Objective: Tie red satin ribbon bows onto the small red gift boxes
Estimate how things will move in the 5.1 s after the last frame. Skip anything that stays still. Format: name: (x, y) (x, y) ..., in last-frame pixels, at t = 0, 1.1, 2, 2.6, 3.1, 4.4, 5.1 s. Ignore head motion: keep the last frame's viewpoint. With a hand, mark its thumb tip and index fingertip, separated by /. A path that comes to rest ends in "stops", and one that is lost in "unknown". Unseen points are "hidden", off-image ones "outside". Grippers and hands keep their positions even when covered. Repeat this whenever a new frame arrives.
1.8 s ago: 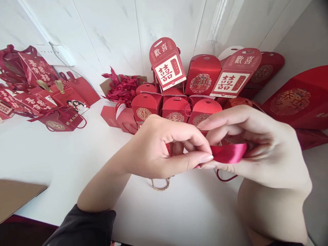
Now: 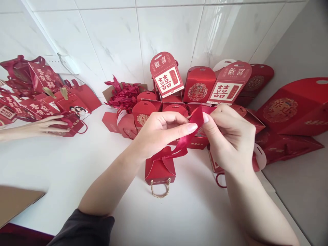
red satin ribbon: (189, 134) (186, 137) (200, 110) (202, 151) (197, 132) (202, 122) (205, 124)
small red gift box with gold handle: (160, 168) (160, 168) (188, 165) (171, 174) (169, 172) (177, 165) (179, 168)
left hand: (201, 129)/(193, 133) (200, 129)/(190, 133) (187, 151)/(185, 151) (179, 185)/(181, 149) (175, 177)/(175, 152) (178, 162)/(178, 160) (183, 168)/(184, 159)
right hand: (202, 116)/(205, 136) (193, 124)/(202, 142) (217, 71)/(213, 100) (208, 136)/(211, 150) (216, 101)/(217, 130) (219, 95)/(241, 126) (227, 96)/(252, 134)

